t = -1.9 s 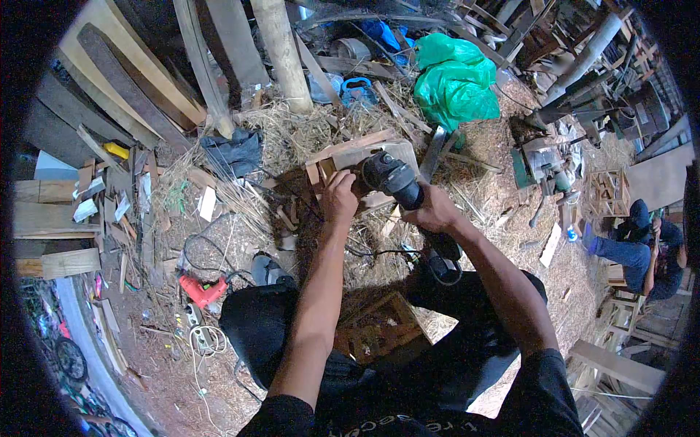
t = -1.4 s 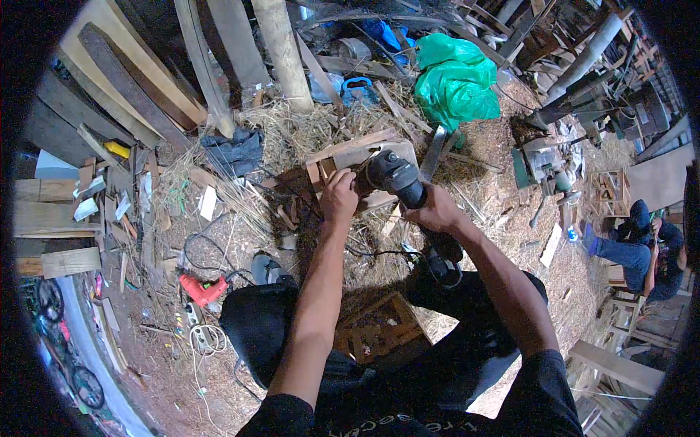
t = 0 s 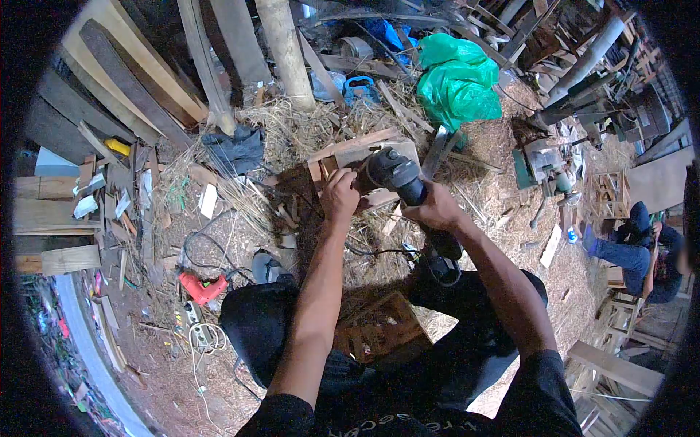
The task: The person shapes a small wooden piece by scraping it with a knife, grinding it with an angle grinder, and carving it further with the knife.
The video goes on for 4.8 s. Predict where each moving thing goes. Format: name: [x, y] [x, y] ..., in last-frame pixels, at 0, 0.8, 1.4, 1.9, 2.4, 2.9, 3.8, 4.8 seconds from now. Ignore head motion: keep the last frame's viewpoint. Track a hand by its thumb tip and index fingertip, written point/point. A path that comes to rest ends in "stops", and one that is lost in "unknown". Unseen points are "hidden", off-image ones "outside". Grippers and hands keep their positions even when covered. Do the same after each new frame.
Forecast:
black angle grinder: [412, 193] [412, 193] [410, 195] [425, 166] [435, 153] [430, 149] [443, 162] [473, 143]
small curved wooden piece: [358, 170] [357, 170] [356, 170] [316, 118] [255, 96] [245, 84] [265, 89] [368, 228]
left hand: [348, 182]/[353, 174] [348, 183]/[352, 174] [349, 180]/[351, 173] [300, 141]/[297, 138] [234, 141]/[237, 126] [232, 140]/[228, 125] [256, 155]/[247, 136] [363, 216]/[383, 171]
right hand: [406, 213]/[411, 192] [405, 212]/[410, 190] [406, 214]/[409, 191] [412, 185]/[422, 169] [417, 173]/[430, 154] [409, 172]/[421, 155] [419, 182]/[431, 160] [458, 135]/[457, 139]

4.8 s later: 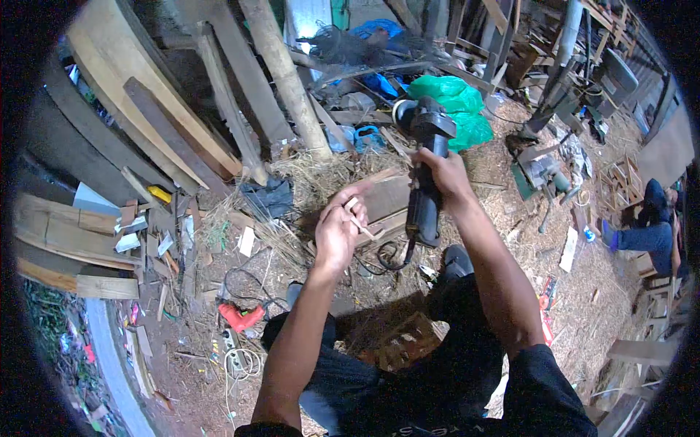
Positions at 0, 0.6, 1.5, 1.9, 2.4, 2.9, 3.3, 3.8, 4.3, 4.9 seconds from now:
black angle grinder: [430, 156] [432, 157] [423, 209] [408, 213] [400, 207] [398, 207] stops
small curved wooden piece: [358, 222] [332, 203] [366, 189] stops
left hand: [351, 212]/[365, 185] [315, 178]/[329, 175] [365, 193]/[361, 192] [361, 196]/[357, 197] [362, 195]/[357, 196] [362, 195]/[359, 199] stops
right hand: [416, 153]/[419, 156] [417, 158]/[422, 159] [417, 222]/[428, 199] [404, 225]/[414, 204] [397, 222]/[406, 204] [395, 222]/[405, 202] stops

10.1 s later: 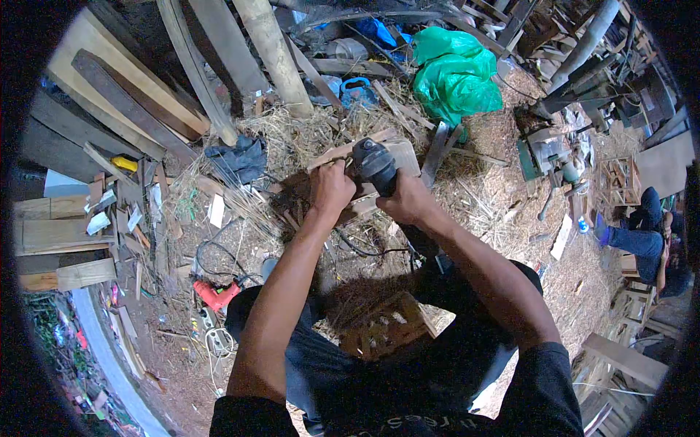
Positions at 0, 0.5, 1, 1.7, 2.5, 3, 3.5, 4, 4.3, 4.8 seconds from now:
black angle grinder: [387, 185] [385, 184] [406, 170] [384, 185] [386, 188] [391, 185] [391, 188] [388, 188] [388, 189] [410, 169]
small curved wooden piece: [348, 163] [348, 165] [340, 172] [332, 169] [337, 169] [341, 170] [348, 171] [350, 171] [348, 170] [329, 160]
left hand: [342, 175]/[341, 167] [343, 175]/[342, 171] [330, 166]/[330, 172] [334, 163]/[327, 169] [337, 166]/[331, 169] [337, 167]/[332, 167] [345, 182]/[341, 173] [344, 184]/[342, 175] [344, 183]/[343, 174] [320, 159]/[316, 161]
right hand: [381, 202]/[398, 183] [380, 200]/[396, 182] [396, 183]/[416, 169] [380, 202]/[397, 185] [384, 203]/[399, 185] [386, 202]/[403, 186] [388, 205]/[401, 184] [384, 204]/[400, 188] [385, 206]/[400, 187] [399, 184]/[417, 165]

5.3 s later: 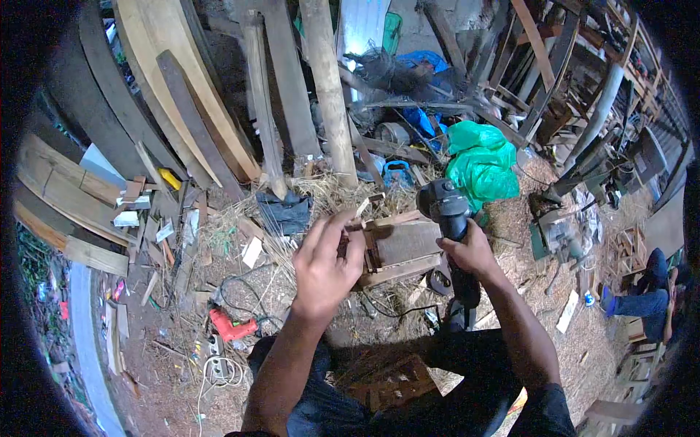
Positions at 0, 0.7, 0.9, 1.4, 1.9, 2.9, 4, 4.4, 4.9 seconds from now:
black angle grinder: [454, 229] [457, 239] [462, 235] [462, 237] [467, 234] [466, 243] [421, 257] stops
small curved wooden piece: [362, 210] [364, 226] [354, 232] [347, 238] [374, 223] [382, 219] [384, 230] stops
left hand: [352, 228]/[350, 212] [344, 224]/[349, 219] [329, 216]/[346, 211] [347, 231]/[346, 223] [364, 221]/[376, 212] [379, 223]/[382, 215] [382, 233]/[381, 226] stops
right hand: [441, 242]/[458, 225] [443, 252]/[458, 235] [446, 248]/[458, 233] [446, 247]/[458, 230] [453, 244]/[467, 229] [452, 254]/[468, 237] [414, 269]/[427, 254] stops

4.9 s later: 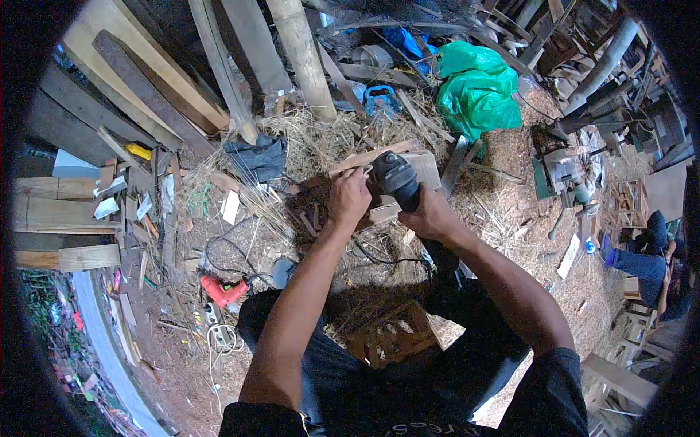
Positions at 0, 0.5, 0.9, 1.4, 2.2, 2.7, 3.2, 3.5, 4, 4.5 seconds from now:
black angle grinder: [409, 199] [407, 198] [405, 195] [405, 195] [407, 198] [418, 194] [409, 198] [411, 196] [435, 176] [464, 178]
left hand: [362, 176]/[362, 171] [361, 180]/[362, 168] [360, 182]/[361, 169] [361, 182]/[362, 169] [361, 181]/[364, 169] [364, 180]/[364, 171] [362, 182]/[363, 169] [362, 180]/[364, 173] [365, 175]/[367, 168] [415, 231]/[413, 216]
right hand: [404, 216]/[417, 199] [400, 214]/[416, 196] [398, 212]/[413, 197] [400, 211]/[415, 197] [403, 215]/[417, 198] [410, 208]/[425, 193] [402, 214]/[416, 198] [406, 213]/[422, 197] [424, 189]/[440, 176] [446, 158]/[454, 166]

